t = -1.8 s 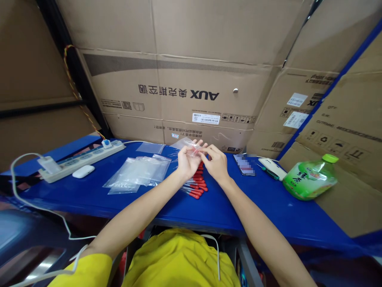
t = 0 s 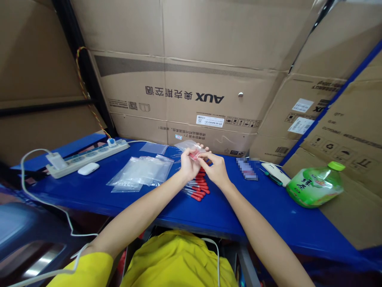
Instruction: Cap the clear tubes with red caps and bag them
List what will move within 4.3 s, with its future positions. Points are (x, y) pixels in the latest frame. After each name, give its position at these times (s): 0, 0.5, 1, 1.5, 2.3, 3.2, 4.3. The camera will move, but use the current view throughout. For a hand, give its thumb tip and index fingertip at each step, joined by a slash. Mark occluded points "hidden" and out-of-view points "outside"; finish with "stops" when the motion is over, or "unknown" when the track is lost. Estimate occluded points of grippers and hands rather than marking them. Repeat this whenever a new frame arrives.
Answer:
clear zip bag: (189, 148) (190, 148) (193, 148) (181, 146) (179, 144) (184, 143) (192, 145)
clear tube with red cap: hidden hidden hidden (194, 182) (192, 179) (199, 148) (196, 150)
left hand: (196, 150)/(198, 145) (198, 151)/(200, 146) (202, 154)/(203, 147) (187, 146)/(187, 143) (182, 143)/(183, 142) (186, 143)/(190, 138) (197, 151)/(205, 141)
right hand: (199, 159)/(196, 158) (199, 160)/(197, 158) (198, 159)/(201, 162) (202, 183)/(207, 180) (202, 184)/(203, 182) (208, 155)/(208, 155) (206, 154)/(208, 153)

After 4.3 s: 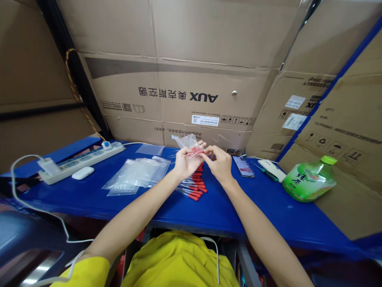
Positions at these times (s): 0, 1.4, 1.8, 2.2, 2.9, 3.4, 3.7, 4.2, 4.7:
clear zip bag: (187, 145) (177, 148) (172, 145) (169, 144) (177, 144) (186, 144) (188, 145) (189, 145) (192, 146)
clear tube with red cap: hidden (192, 177) (192, 174) (196, 154) (189, 150) (190, 149) hidden hidden hidden
left hand: (193, 151)/(200, 141) (183, 145)/(182, 143) (175, 140)/(177, 139) (167, 138)/(173, 135) (176, 140)/(182, 136) (190, 148)/(193, 137) (191, 149)/(196, 136) (190, 148)/(197, 137) (194, 151)/(199, 138)
right hand: (202, 153)/(204, 152) (201, 179)/(205, 175) (204, 173)/(205, 174) (207, 155)/(208, 155) (200, 157)/(198, 158) (202, 154)/(202, 148) (201, 156)/(200, 153) (201, 156)/(203, 155) (204, 156)/(206, 155)

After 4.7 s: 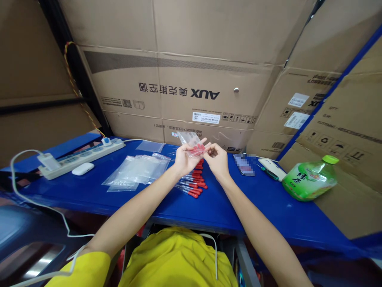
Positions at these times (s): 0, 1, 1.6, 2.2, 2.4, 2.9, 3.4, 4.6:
clear zip bag: (192, 143) (213, 154) (201, 158) (207, 160) (208, 159) (203, 158) stops
left hand: (194, 148)/(200, 135) (200, 142)/(192, 134) (202, 141)/(200, 147) (210, 150)/(207, 147) (208, 146)/(205, 145) (200, 140)/(199, 144) (208, 146)/(206, 149) (207, 145)/(206, 148)
right hand: (204, 153)/(206, 153) (219, 142)/(219, 137) (212, 147)/(212, 143) (211, 146)/(215, 140) (212, 146)/(215, 140) (211, 146)/(212, 143) (208, 149)/(210, 152) (207, 149)/(208, 152)

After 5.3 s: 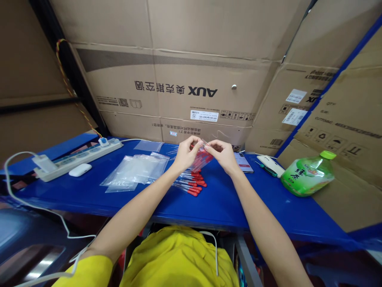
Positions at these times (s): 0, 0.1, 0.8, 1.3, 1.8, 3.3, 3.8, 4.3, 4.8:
clear zip bag: (201, 157) (201, 157) (200, 156) (198, 157) (198, 156) (209, 165) (214, 170) stops
clear zip bag: hidden hidden hidden (153, 169) (153, 169) (153, 169) (153, 169) (155, 167) (185, 166)
left hand: (204, 142)/(202, 146) (203, 142)/(201, 146) (205, 144)/(203, 145) (204, 144)/(202, 147) (204, 145)/(203, 148) (204, 150)/(201, 155) (176, 144)/(175, 139) (163, 153)/(163, 153) (193, 150)/(195, 151)
right hand: (205, 148)/(205, 149) (205, 148)/(206, 149) (206, 147)/(207, 150) (206, 148)/(207, 151) (207, 147)/(208, 149) (215, 147)/(216, 141) (225, 150)/(223, 149) (206, 157)/(205, 154) (197, 152)/(195, 151)

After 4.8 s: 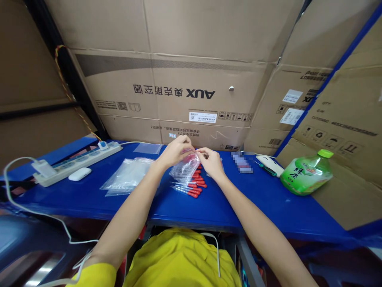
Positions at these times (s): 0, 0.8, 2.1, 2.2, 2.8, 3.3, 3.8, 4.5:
clear zip bag: (184, 167) (197, 151) (202, 149) (205, 145) (187, 147) (184, 146) (168, 144) (180, 147)
left hand: (192, 152)/(194, 152) (197, 148)/(195, 154) (202, 150)/(197, 157) (202, 148)/(196, 159) (188, 140)/(192, 140) (190, 139)/(192, 141) (169, 135)/(173, 138) (190, 142)/(191, 141)
right hand: (196, 153)/(195, 152) (198, 152)/(200, 155) (206, 153)/(206, 149) (209, 150)/(211, 146) (200, 154)/(203, 148) (200, 153)/(200, 150) (200, 158)/(198, 159) (193, 157)/(191, 156)

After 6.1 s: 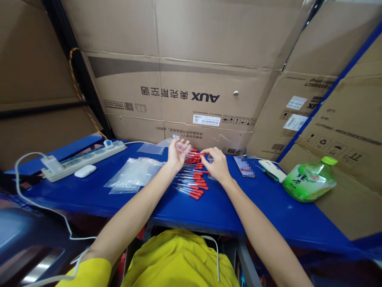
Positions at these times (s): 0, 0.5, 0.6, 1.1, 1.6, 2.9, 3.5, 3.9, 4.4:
clear zip bag: (171, 144) (184, 148) (185, 148) (176, 147) (165, 144) (178, 146) (170, 146) (165, 144) (182, 147)
clear tube with red cap: hidden hidden hidden (196, 171) (199, 153) hidden hidden hidden hidden
clear tube with red cap: hidden hidden hidden hidden hidden hidden (191, 171) (198, 151) (188, 154)
left hand: (180, 139)/(180, 140) (198, 152)/(193, 144) (199, 153)/(194, 144) (186, 146)/(184, 146) (173, 139)/(173, 139) (188, 147)/(186, 144) (177, 143)/(176, 142) (169, 139)/(171, 138) (189, 147)/(190, 143)
right hand: (202, 156)/(201, 156) (199, 156)/(197, 157) (199, 156)/(199, 158) (206, 169)/(206, 168) (210, 155)/(208, 154) (197, 166)/(200, 167) (201, 173)/(201, 173) (208, 155)/(207, 154) (195, 159)/(192, 158)

